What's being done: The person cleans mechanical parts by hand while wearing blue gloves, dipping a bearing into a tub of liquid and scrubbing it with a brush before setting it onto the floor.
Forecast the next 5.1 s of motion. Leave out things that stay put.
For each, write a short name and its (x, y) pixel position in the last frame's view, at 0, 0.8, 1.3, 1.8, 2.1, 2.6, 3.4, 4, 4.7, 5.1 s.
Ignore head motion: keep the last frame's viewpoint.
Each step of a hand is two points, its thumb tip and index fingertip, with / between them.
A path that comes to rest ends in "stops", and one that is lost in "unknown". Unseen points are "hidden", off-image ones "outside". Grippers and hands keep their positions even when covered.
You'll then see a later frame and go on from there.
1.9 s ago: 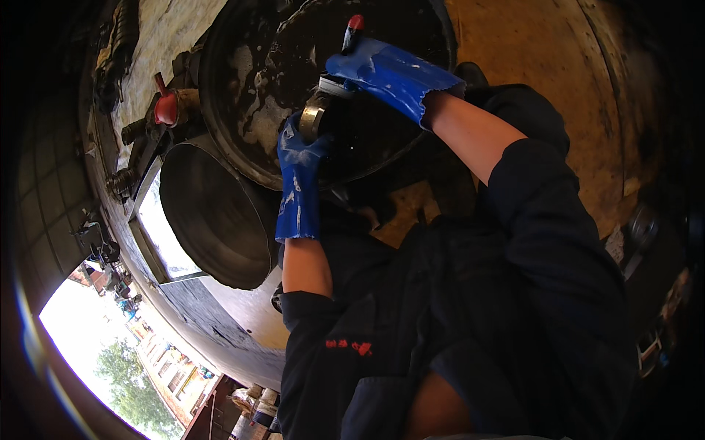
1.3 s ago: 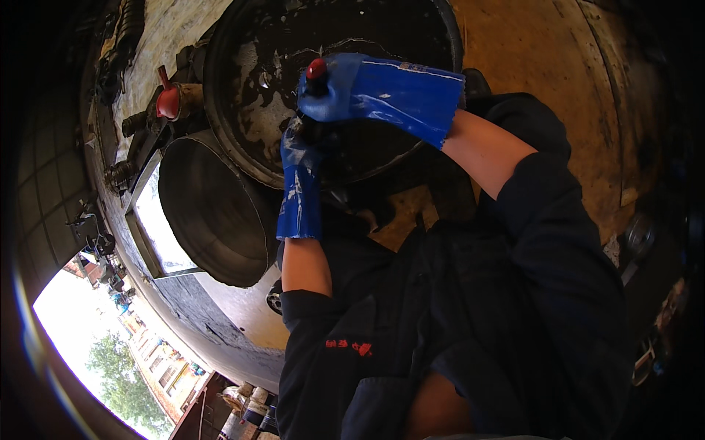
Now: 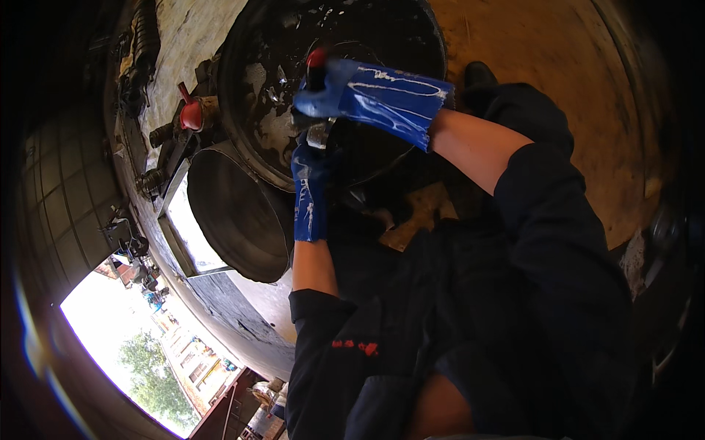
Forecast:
steel ball bearing: (318, 133) (322, 129) (336, 115) (325, 135) (323, 136) (323, 134) (324, 132) (328, 125) (320, 110) (323, 115)
brush with red-tipped black handle: (315, 78) (335, 70) (351, 63) (327, 78) (316, 78) (348, 66) (337, 73) (352, 63) (344, 51) (346, 62)
left hand: (342, 152)/(319, 131) (343, 142)/(323, 121) (345, 124)/(327, 114) (345, 147)/(320, 130) (345, 145)/(319, 128) (342, 111)/(328, 106) (333, 146)/(321, 135) (338, 146)/(322, 135) (329, 136)/(335, 125) (329, 133)/(332, 109)
right hand: (307, 103)/(323, 107) (331, 90)/(338, 92) (347, 77)/(357, 72) (322, 93)/(337, 95) (310, 94)/(327, 104) (338, 81)/(350, 80) (325, 87)/(338, 94) (338, 80)/(348, 86) (337, 60)/(351, 58) (346, 81)/(354, 74)

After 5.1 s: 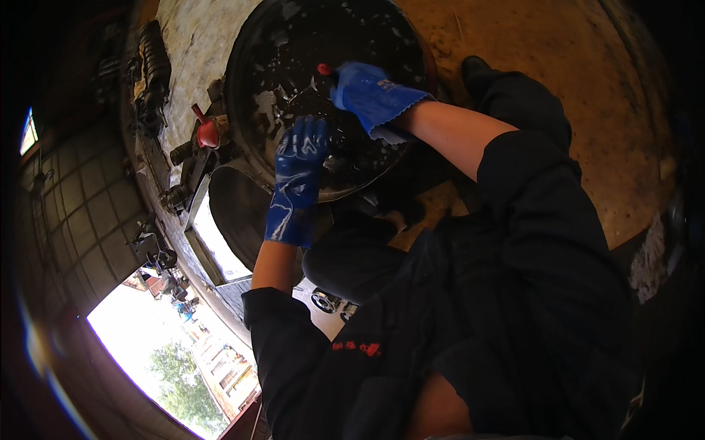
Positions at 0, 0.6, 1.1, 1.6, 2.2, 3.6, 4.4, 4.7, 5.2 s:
steel ball bearing: (321, 128) (325, 134) (318, 138) (321, 139) (324, 142) (329, 130) stops
brush with red-tipped black handle: (333, 77) (337, 78) (327, 108) (332, 108) (340, 131) (342, 106) (351, 139) (354, 141) (343, 118)
left hand: (326, 146)/(325, 123) (342, 145)/(322, 142) (331, 148)/(329, 140) (330, 148)/(328, 138) (294, 145)/(316, 137) (304, 135)/(311, 143) (307, 131)/(311, 136) stops
right hand: (335, 95)/(343, 87) (331, 93)/(342, 106) (319, 121)/(332, 126) (323, 123)/(335, 128) (334, 139)/(344, 142) (334, 132)/(344, 129) (350, 141)/(341, 133) (342, 159)/(329, 142) (337, 137)/(352, 133)

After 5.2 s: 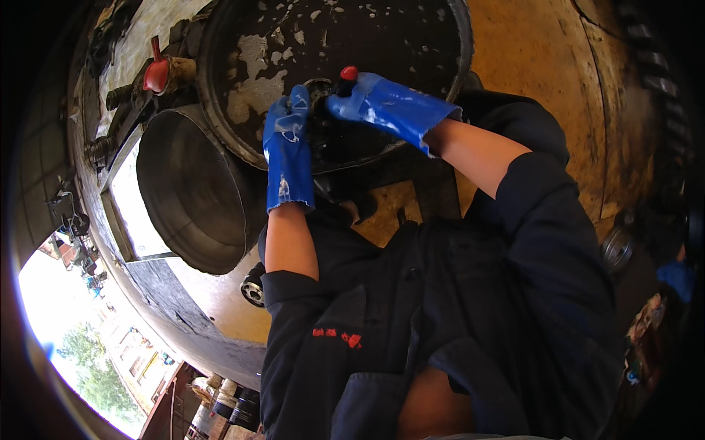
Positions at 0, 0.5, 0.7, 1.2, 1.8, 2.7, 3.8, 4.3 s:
steel ball bearing: (318, 99) (310, 106) (308, 99) (310, 109) (312, 108) (327, 114) (316, 117) (308, 101)
brush with red-tipped black handle: (344, 87) (355, 84) (327, 103) (333, 75) (348, 68) (379, 65) (358, 76) (351, 78)
left hand: (300, 91)/(292, 102) (304, 95)/(293, 96) (296, 94)/(294, 99) (286, 102)/(295, 102) (280, 93)/(300, 102) (320, 76)/(308, 88) (305, 78)/(305, 90) (316, 100)/(300, 102)
right hand: (333, 105)/(345, 106) (344, 104)/(351, 111) (337, 104)/(342, 101) (309, 98)/(317, 100) (338, 79)/(356, 93) (363, 101)/(345, 93) (348, 103)/(343, 105) (351, 102)/(346, 103)

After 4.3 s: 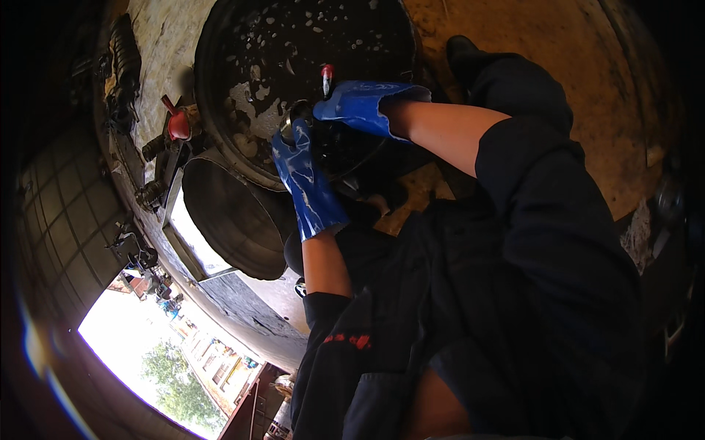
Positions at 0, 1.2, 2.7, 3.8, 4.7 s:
steel ball bearing: (300, 121) (323, 116) (297, 126) (311, 117) (300, 113)
brush with red-tipped black handle: (326, 90) (359, 72) (326, 87) (341, 77) (375, 98)
left hand: (303, 119)/(296, 122) (299, 107)/(303, 114) (310, 121)/(299, 125) (303, 119)/(302, 121) (314, 116)/(314, 120)
right hand: (332, 113)/(331, 113) (355, 104)/(341, 103) (332, 110)/(334, 111) (332, 106)/(338, 110) (375, 105)/(377, 93)

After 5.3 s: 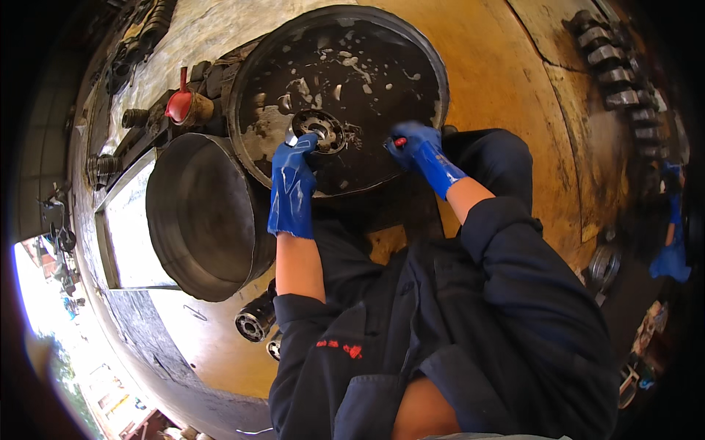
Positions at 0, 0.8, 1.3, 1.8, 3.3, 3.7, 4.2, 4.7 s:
steel ball bearing: (318, 132) (300, 140) (286, 139) (277, 145) stops
left hand: (316, 137)/(318, 132) (287, 143)/(290, 135) (274, 144)/(282, 131) (258, 150)/(266, 143) (252, 150)/(260, 145) (253, 148)/(260, 145) stops

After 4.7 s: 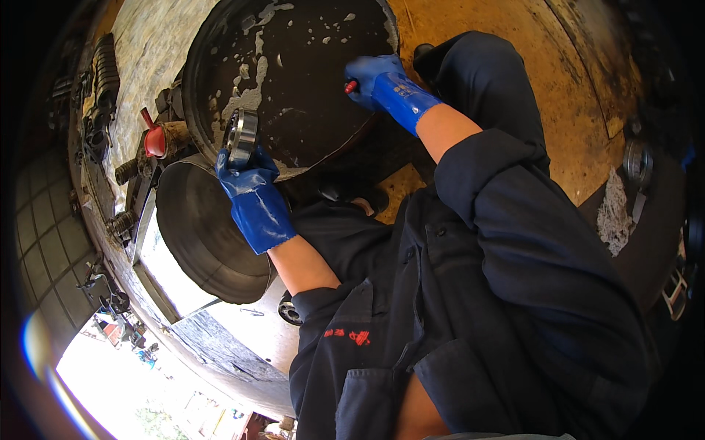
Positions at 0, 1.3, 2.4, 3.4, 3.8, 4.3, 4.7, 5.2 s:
steel ball bearing: (241, 137) (244, 131) (227, 150) (315, 278) (327, 272) (315, 267) (307, 267) (307, 267)
brush with red-tipped black handle: (351, 86) (360, 84) (380, 50) (363, 64) (368, 57) (374, 48) (377, 25) (373, 29)
left hand: (219, 151)/(229, 145) (229, 143)/(235, 132) (240, 140)/(229, 131) (326, 272)/(313, 275) (327, 275)/(333, 268) (332, 260)/(320, 262) (323, 266)/(330, 251) (422, 311)/(425, 304)
right hand: (353, 92)/(357, 83) (355, 89)/(358, 79) (369, 62)/(366, 58) (353, 71)/(357, 64) (356, 70)/(357, 64) (360, 63)/(360, 56) (367, 41)/(368, 38) (364, 50)/(371, 52)

